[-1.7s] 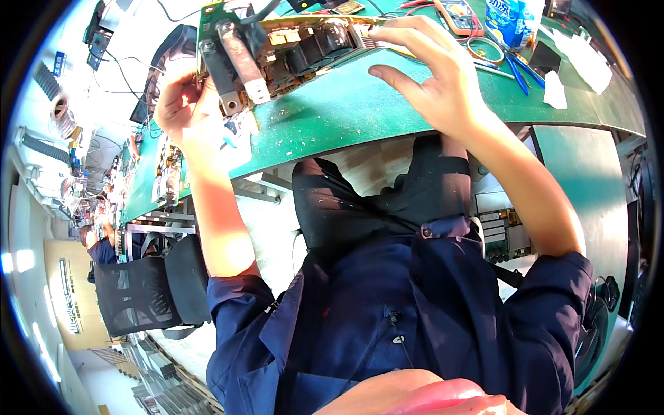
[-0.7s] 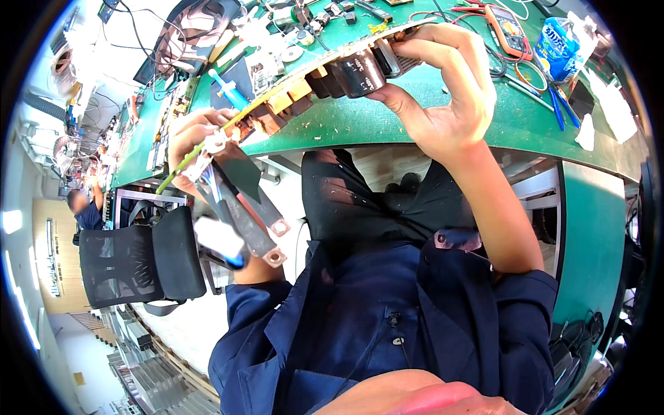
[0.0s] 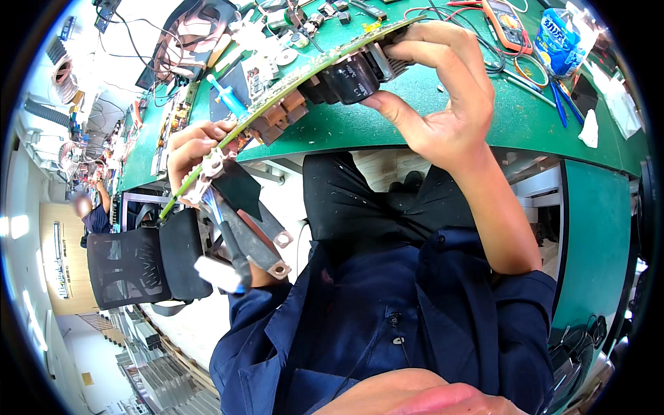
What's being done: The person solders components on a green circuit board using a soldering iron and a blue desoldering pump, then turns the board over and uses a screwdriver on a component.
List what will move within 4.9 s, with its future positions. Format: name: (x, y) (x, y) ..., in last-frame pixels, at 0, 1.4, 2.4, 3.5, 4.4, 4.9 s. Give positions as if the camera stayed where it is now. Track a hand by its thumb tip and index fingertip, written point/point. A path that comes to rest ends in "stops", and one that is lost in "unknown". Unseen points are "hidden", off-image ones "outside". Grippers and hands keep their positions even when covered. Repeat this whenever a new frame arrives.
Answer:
large green circuit board: (294, 88) (326, 87) (373, 161) (368, 179) (361, 181) (362, 179)
left hand: (237, 144)/(207, 137) (258, 142)/(230, 135) (348, 194)/(355, 197) (357, 236)/(355, 231) (348, 240)/(349, 235) (365, 224)/(372, 219)
right hand: (363, 96)/(391, 52) (412, 91)/(456, 43) (449, 167)/(471, 140) (468, 176)/(452, 161) (464, 188)/(444, 177) (462, 185)/(440, 186)

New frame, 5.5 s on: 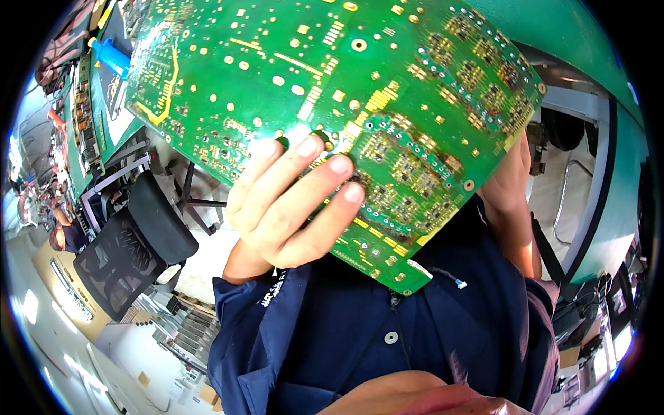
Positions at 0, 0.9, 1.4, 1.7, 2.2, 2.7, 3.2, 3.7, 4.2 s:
large green circuit board: (327, 104) (320, 60) (317, 10) outside hidden hidden hidden hidden hidden
left hand: (345, 188)/(355, 184) (341, 178)/(355, 175) (343, 137)/(353, 108) (313, 94)/(262, 29) unknown
right hand: (502, 112)/(468, 102) (496, 92)/(462, 78) unknown

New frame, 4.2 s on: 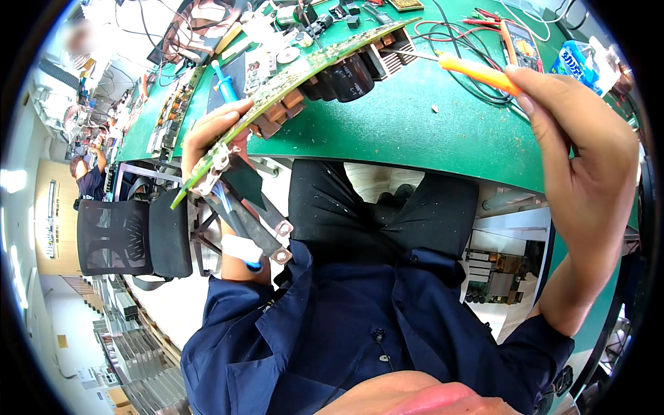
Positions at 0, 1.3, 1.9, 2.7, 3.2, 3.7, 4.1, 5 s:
large green circuit board: (290, 85) (297, 90) (301, 99) (338, 145) (353, 162) (348, 163) (345, 158) (240, 99)
orange-handled screwdriver: (482, 74) (485, 77) (491, 82) (519, 130) (527, 112) (455, 140) (455, 150) outside
left hand: (243, 116)/(231, 114) (244, 129)/(227, 118) (251, 135)/(237, 127) (331, 178)/(319, 159) (353, 208)/(360, 199) (360, 232)/(367, 211) (365, 217)/(376, 209) (194, 145)/(181, 141)
right hand: (541, 99)/(526, 74) (546, 104)/(531, 76) (554, 107)/(534, 83) (542, 140)/(539, 121) (534, 118)/(537, 108) (446, 170)/(454, 131) (448, 161)/(460, 127) (353, 18)/outside

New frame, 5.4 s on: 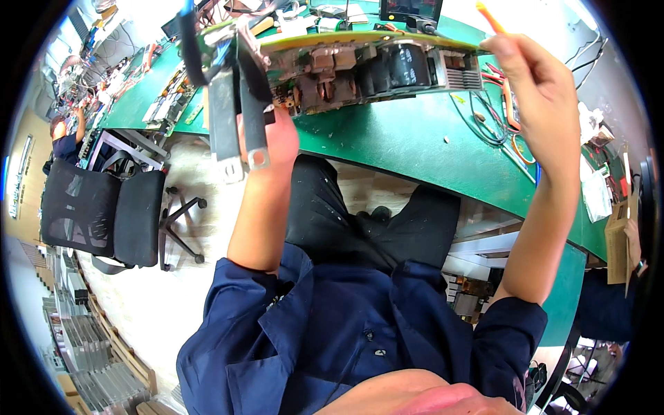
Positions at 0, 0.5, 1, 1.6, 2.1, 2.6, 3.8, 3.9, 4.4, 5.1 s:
large green circuit board: (337, 57) (338, 104) (336, 139) (335, 143) (336, 141) (336, 141) (336, 136) (334, 133) (325, 138) (327, 140)
orange-handled screwdriver: (497, 27) (614, 151) (560, 217) (536, 188) (543, 190) (550, 200) (550, 189) (550, 188) (540, 197) (561, 196)
left hand: (262, 92)/(255, 84) (254, 124)/(244, 115) (249, 151)/(255, 131) (246, 160)/(253, 133) (252, 154)/(259, 131) (253, 155)/(259, 131) (263, 138)/(262, 129) (260, 137)/(259, 129) (270, 139)/(266, 129) (268, 141)/(270, 134)
right hand: (496, 40)/(485, 41) (625, 214)/(616, 143) (584, 249)/(587, 197) (549, 210)/(560, 166) (562, 208)/(573, 155) (577, 240)/(562, 161) (569, 208)/(523, 149) (574, 210)/(524, 157) (586, 252)/(520, 199) (602, 245)/(542, 208)

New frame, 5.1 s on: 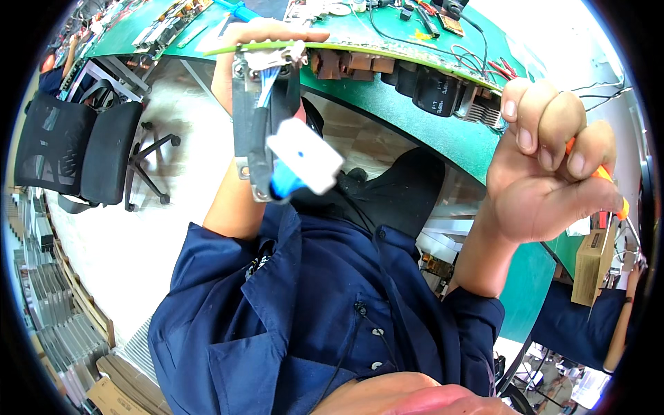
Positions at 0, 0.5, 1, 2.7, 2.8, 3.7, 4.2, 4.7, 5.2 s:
large green circuit board: (355, 56) (345, 55) (346, 54) (356, 42) (356, 42) (358, 41) (357, 39) (360, 40) (353, 46)
orange-handled screwdriver: (591, 166) (580, 174) (591, 156) (623, 115) (623, 114) hidden hidden hidden (606, 155)
left hand: (286, 42)/(292, 35) (288, 44)/(294, 29) (289, 40)/(294, 31) (252, 66)/(249, 55) (254, 65)/(251, 54) (226, 79)/(233, 60) (223, 80)/(231, 59) (227, 80)/(236, 60) (286, 52)/(279, 29)
right hand: (621, 220)/(574, 172) (611, 242)/(565, 177) (627, 202)/(566, 153) unknown

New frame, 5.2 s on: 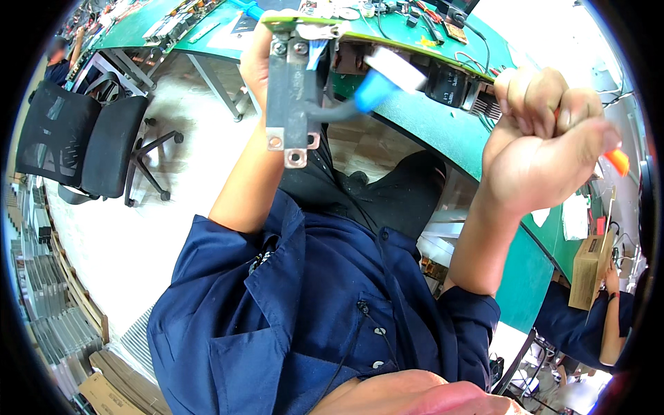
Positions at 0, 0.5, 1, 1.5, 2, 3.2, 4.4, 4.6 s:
large green circuit board: (368, 46) (374, 57) (372, 58) (384, 69) (412, 121) (410, 164) (401, 165) (404, 163)
orange-handled screwdriver: (600, 146) (552, 197) (508, 205) (541, 218) (479, 185) (476, 211) (482, 207) (482, 207)
left hand: (304, 48)/(299, 25) (325, 48)/(323, 25) (335, 100)/(318, 30) (325, 61)/(322, 35) (390, 146)/(378, 111) (415, 216)/(419, 217) (403, 212)/(420, 215) (408, 213)/(420, 213)
right hand: (626, 145)/(563, 123) (576, 251)/(534, 176) (536, 231)/(494, 183) (547, 198)/(527, 178) (472, 162)/(472, 149) (461, 207)/(460, 192) (454, 214)/(438, 191) (457, 212)/(442, 192)

